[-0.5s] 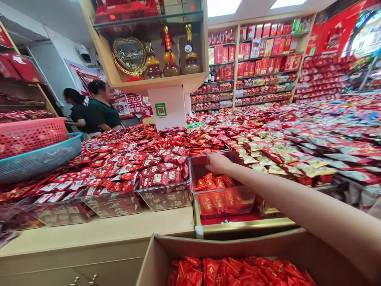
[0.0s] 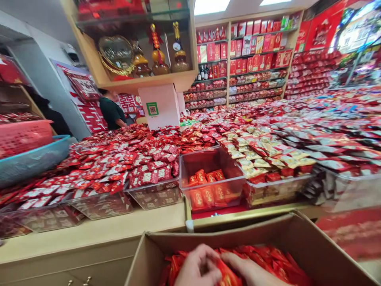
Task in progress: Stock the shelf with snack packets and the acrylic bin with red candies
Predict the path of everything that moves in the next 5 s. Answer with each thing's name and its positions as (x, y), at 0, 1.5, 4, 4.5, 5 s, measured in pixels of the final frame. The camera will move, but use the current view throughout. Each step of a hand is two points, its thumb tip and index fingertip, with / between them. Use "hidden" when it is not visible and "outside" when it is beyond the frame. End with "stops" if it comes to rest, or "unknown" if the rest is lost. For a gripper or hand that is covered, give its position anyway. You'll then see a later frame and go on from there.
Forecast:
red candy packet with gold characters: (227, 275) (230, 247) hidden hidden hidden
left hand: (221, 267)/(216, 259) (232, 265)/(225, 247) unknown
right hand: outside/(213, 272) (234, 235)/(237, 243) unknown

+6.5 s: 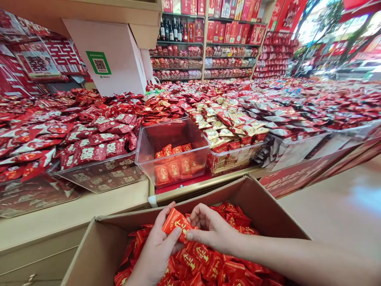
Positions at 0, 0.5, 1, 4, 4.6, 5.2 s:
left hand: (183, 223)/(170, 202) (188, 231)/(173, 204) (188, 231)/(171, 203) unknown
right hand: (187, 237)/(193, 223) (188, 235)/(195, 229) (189, 235)/(196, 230) (147, 135)/(145, 136) (215, 267)/(220, 262) (197, 223)/(195, 224)

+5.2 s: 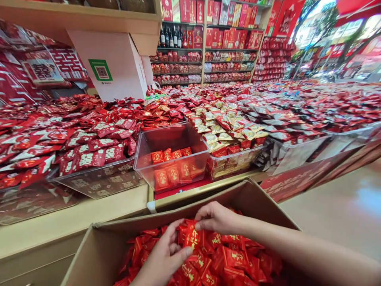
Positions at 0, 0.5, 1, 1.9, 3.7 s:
red candy packet with gold characters: (191, 236) (187, 239) (186, 237) (187, 238) (178, 236)
left hand: (191, 248)/(186, 222) (194, 251)/(194, 231) (194, 247)/(192, 233) (196, 257)/(196, 235) (179, 233)/(187, 232)
right hand: (197, 230)/(196, 231) (192, 228)/(194, 231) (190, 243)/(195, 233) (191, 233)/(197, 236) (182, 240)/(189, 228)

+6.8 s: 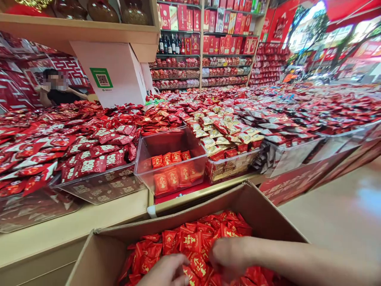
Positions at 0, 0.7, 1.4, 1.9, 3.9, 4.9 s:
red candy packet with gold characters: (190, 242) (190, 238) (188, 234) (187, 242) hidden hidden
red candy packet with gold characters: hidden hidden hidden hidden (197, 268) (192, 247)
left hand: (190, 267)/(192, 261) (186, 233)/(190, 232) (193, 244)/(186, 216) (175, 235)/(186, 246) (189, 285)/(192, 273) (196, 254)/(197, 250)
right hand: (226, 281)/(227, 276) (192, 232)/(196, 231) (196, 235)/(198, 220) (193, 258)/(184, 249) outside/(235, 281) (194, 248)/(199, 235)

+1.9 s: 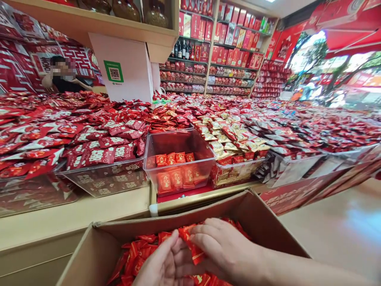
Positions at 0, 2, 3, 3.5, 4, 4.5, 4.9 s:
red candy packet with gold characters: hidden (196, 272) (193, 249) (189, 251) (180, 242) stops
left hand: (181, 234)/(192, 246) outside/(190, 277) (199, 256)/(199, 252) unknown
right hand: (199, 259)/(190, 249) outside (197, 250)/(201, 237) (190, 268)/(191, 250) (196, 245)/(190, 238) (194, 168)/(189, 169) (191, 171)/(189, 171)

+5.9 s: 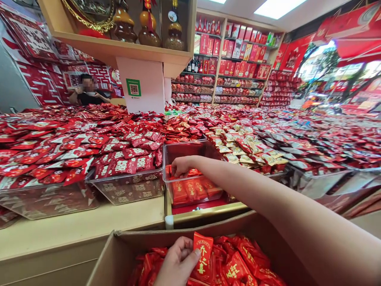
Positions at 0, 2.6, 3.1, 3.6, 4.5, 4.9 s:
red candy packet with gold characters: hidden hidden hidden (204, 260) (207, 264) (203, 243)
right hand: (175, 178)/(174, 179) (199, 166)/(196, 172) (179, 153)/(181, 152) (212, 278)/(200, 256) (217, 252)/(211, 246) (212, 265)/(207, 251)

